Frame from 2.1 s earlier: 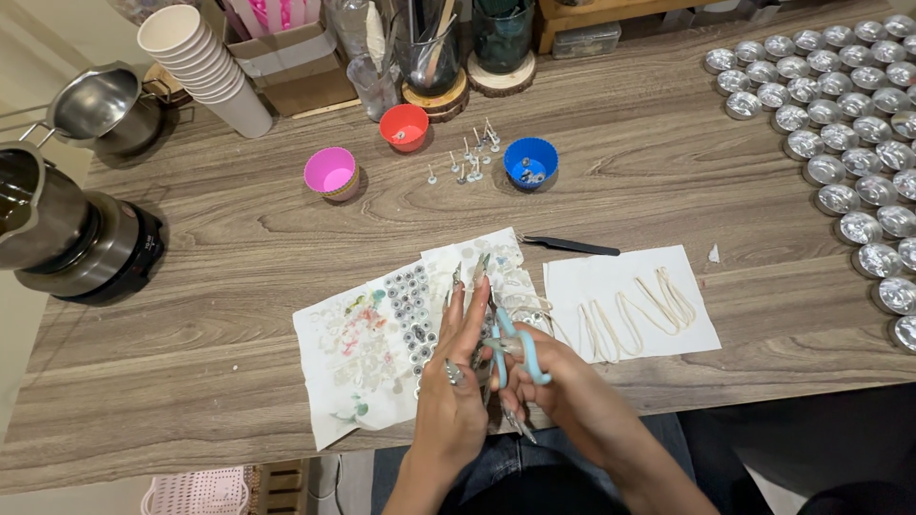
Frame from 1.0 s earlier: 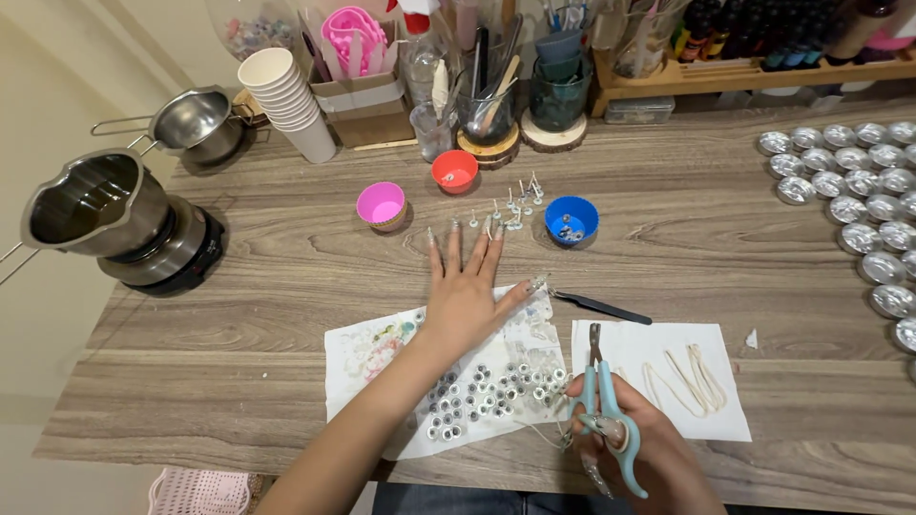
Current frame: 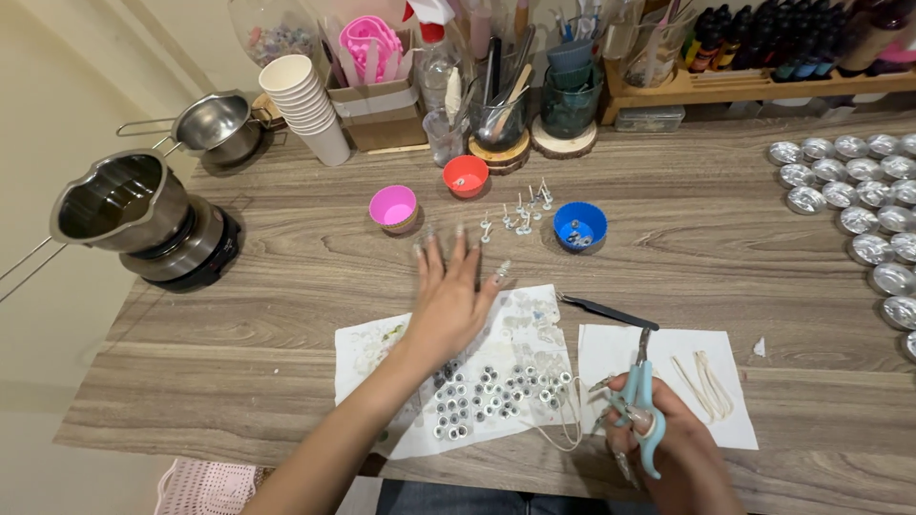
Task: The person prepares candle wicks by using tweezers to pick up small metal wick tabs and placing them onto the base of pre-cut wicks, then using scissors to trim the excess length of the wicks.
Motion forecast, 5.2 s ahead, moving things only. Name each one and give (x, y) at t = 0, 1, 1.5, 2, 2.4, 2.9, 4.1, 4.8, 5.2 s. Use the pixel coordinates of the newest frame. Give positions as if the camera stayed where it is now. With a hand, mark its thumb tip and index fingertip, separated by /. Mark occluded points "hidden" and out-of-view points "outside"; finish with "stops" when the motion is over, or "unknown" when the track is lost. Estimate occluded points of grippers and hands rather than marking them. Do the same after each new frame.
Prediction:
light blue scissors: (640, 393) (761, 307) (752, 299) (743, 291) stops
black tweezers: (611, 312) (611, 312) (611, 312) (611, 312) (611, 312) (595, 282) (596, 376) (561, 390) (556, 393)
left hand: (493, 276)/(470, 244) (452, 360)/(448, 337) (432, 375)/(420, 350) (378, 376)/(365, 361) (376, 374)/(350, 343) (369, 367)/(340, 330) (533, 450)/(502, 340) (526, 432)/(496, 338) (525, 432)/(497, 340)
right hand: (621, 414)/(610, 391) (751, 316)/(772, 299) (669, 327)/(689, 293) (542, 410)/(551, 391) (571, 340)/(600, 304) (582, 288)/(601, 276) (597, 389)/(599, 371) (561, 401)/(569, 389) (556, 405)/(566, 396)

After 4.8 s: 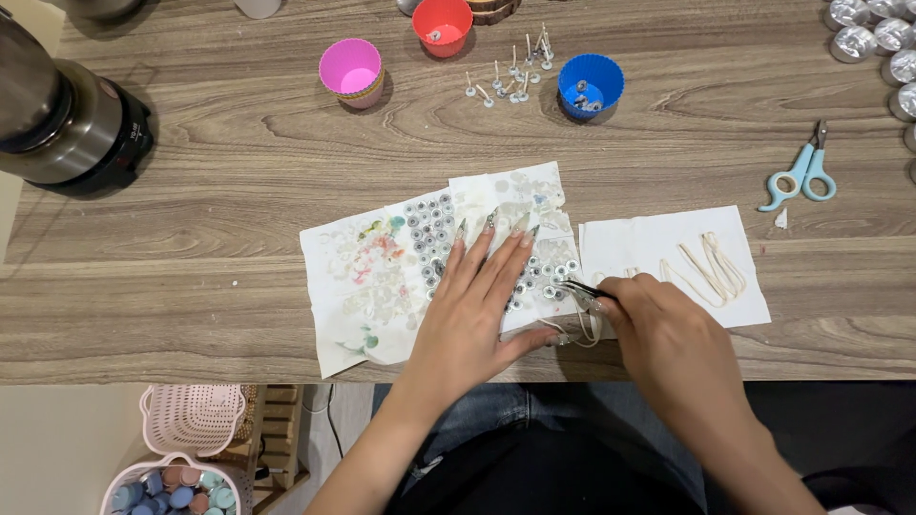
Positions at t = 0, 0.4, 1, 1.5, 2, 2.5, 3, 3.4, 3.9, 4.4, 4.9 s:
black tweezers: (590, 292) (584, 295) (585, 298) (582, 298) (571, 293) (608, 304) (596, 314) (594, 314) (589, 325) (595, 340) (588, 333)
small round metal wick tab: (550, 292) (550, 292) (550, 292) (550, 292) (542, 289) (577, 292) (580, 294) (583, 299) (580, 311) (583, 307) (570, 311)
left hand: (557, 342)/(524, 237) (557, 342)/(526, 240) (558, 343)/(527, 241) (558, 343)/(528, 242) (553, 344)/(529, 241) (571, 317)/(563, 271) (553, 296)/(574, 283) (583, 332)/(576, 291) (601, 349)/(612, 268) (590, 331)/(591, 272) (555, 308)/(586, 308)
right hand: (600, 308)/(609, 294) (594, 313)/(605, 301) (594, 317)/(613, 311) (591, 317)/(610, 314) (596, 310)/(594, 297) (625, 323)/(620, 312) (606, 329)/(598, 321) (605, 329)/(584, 343) (600, 339)/(579, 354) (604, 332)/(579, 349) (599, 333)/(569, 346)

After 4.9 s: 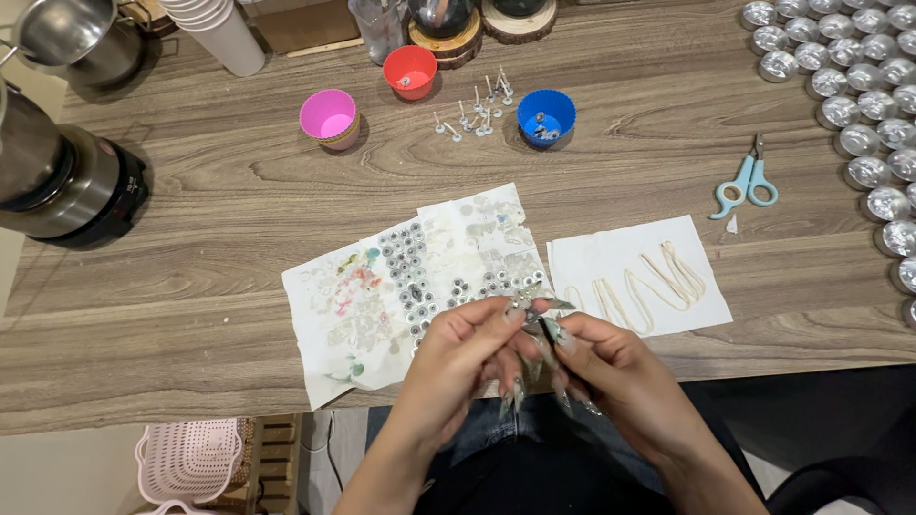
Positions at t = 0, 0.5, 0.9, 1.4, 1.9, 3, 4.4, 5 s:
black tweezers: (548, 333) (642, 222) (625, 221) stops
long cream wick string: (637, 292) (637, 292) (637, 292) (638, 291) (644, 285) (642, 295) (656, 290) (674, 291)
small round metal wick tab: (531, 315) (461, 276) (453, 278) (489, 286) (510, 288) (527, 287) hidden hidden
left hand: (515, 312)/(545, 312) (453, 286)/(472, 268) (420, 279)/(460, 263) (456, 291)/(493, 272) (478, 295)/(511, 274) (523, 323)/(518, 277) (565, 341)/(536, 276) (591, 358)/(554, 274)
right hand: (561, 335)/(537, 349) (626, 234)/(636, 218) (553, 315)/(570, 293) (549, 322)/(554, 314) (539, 300)/(545, 300) (539, 285)/(548, 289) (559, 286)/(540, 296) (579, 287)/(563, 296)

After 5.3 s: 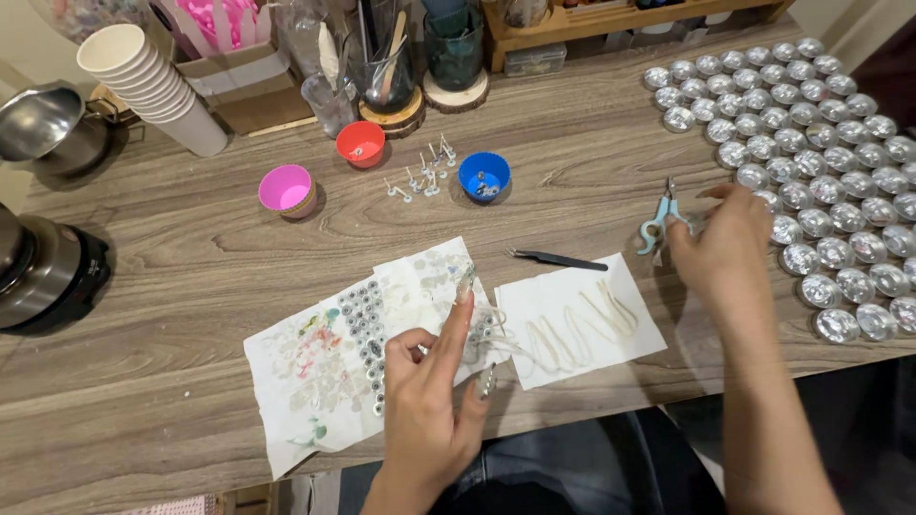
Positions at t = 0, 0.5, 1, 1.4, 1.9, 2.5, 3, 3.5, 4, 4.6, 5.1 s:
light blue scissors: (664, 219) (683, 198) (681, 192) (571, 313) (520, 381) (520, 392) (502, 380) (531, 350) (572, 335) (583, 335) (583, 337)
long cream wick string: (572, 332) (568, 326) (575, 323) (525, 332) (563, 331) (562, 330) (560, 325) (599, 317) stops
left hand: (490, 372)/(465, 297) (503, 370)/(476, 295) (496, 362)/(469, 292) (488, 363)/(462, 292) (471, 378)/(464, 304) (478, 380)/(460, 299) (487, 404)/(468, 297) (441, 294)/(403, 231) (435, 248)/(407, 197) (413, 245)/(410, 208) (424, 263)/(406, 228)
right hand: (680, 213)/(722, 189) (667, 221)/(697, 194) (751, 198)/(687, 181) (614, 333)/(561, 288) (529, 396)/(503, 341) (530, 411)/(491, 385) (508, 387)/(484, 360) (535, 374)/(498, 352) (578, 354)/(552, 336) (592, 353)/(564, 332) (591, 357)/(566, 339)

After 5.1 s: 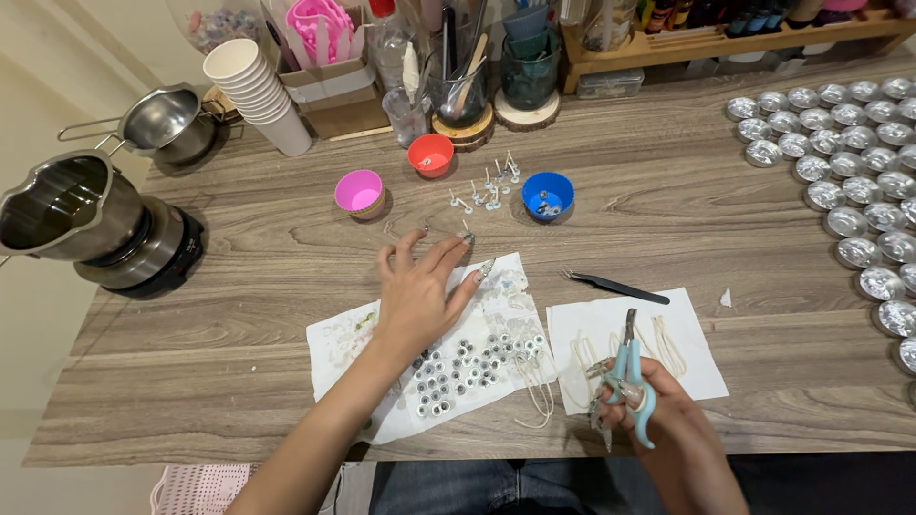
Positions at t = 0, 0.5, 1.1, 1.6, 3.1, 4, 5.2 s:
light blue scissors: (631, 372) (632, 379) (633, 382) (632, 382) (568, 393) (660, 340) (701, 296)
black tweezers: (620, 289) (620, 289) (620, 289) (620, 289) (620, 289) (620, 289) (624, 256)
small round metal wick tab: (467, 236) (465, 235) (478, 226) (481, 226) (463, 211) stops
small round metal wick tab: hidden hidden hidden hidden hidden (494, 350) (482, 319)
left hand: (476, 278)/(463, 244) (474, 277)/(456, 244) (478, 270)/(461, 240) (492, 267)/(475, 236) (492, 369)/(491, 334) (498, 358)/(485, 333) (464, 327)/(488, 314)
right hand: (638, 393)/(612, 371) (643, 392)/(614, 373) (640, 396)/(613, 377) (638, 395)/(611, 378) (576, 416)/(568, 375) (652, 384)/(660, 338) (613, 269)/(629, 254)

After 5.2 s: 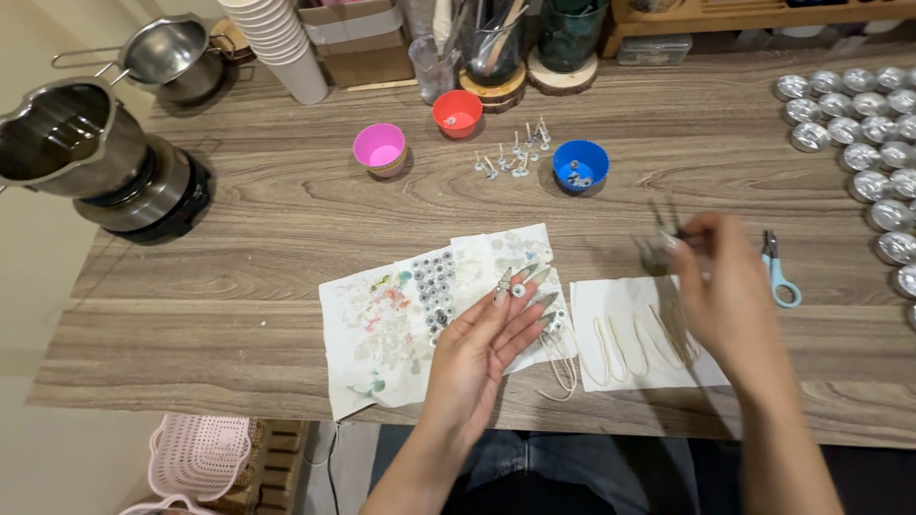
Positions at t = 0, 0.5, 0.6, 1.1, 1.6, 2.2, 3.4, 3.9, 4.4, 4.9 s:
black tweezers: (673, 233) (564, 325) (561, 325) (559, 322) (556, 320) (570, 358) (562, 336) (553, 332) (581, 369) (573, 378)
small round metal wick tab: (518, 289) (525, 293) (525, 293) (529, 295) (536, 303) hidden (527, 301) (541, 313) (548, 325) (555, 335)
left hand: (501, 296)/(524, 284) (501, 303)/(526, 283) (500, 304)/(525, 283) (504, 306)/(530, 285) (519, 311)/(537, 291) (524, 308)/(549, 306) (502, 312)/(523, 290) (526, 331)/(529, 300) (523, 311)/(547, 299) (539, 330)/(569, 336)
right hand: (662, 246)/(681, 231) (570, 348)/(566, 330) (566, 345)/(564, 327) (567, 342)/(566, 331) (564, 339)/(564, 337) (581, 353)/(554, 381) (569, 355)/(569, 346) (567, 354)/(564, 352) (594, 355)/(567, 392) (583, 366)/(558, 402)

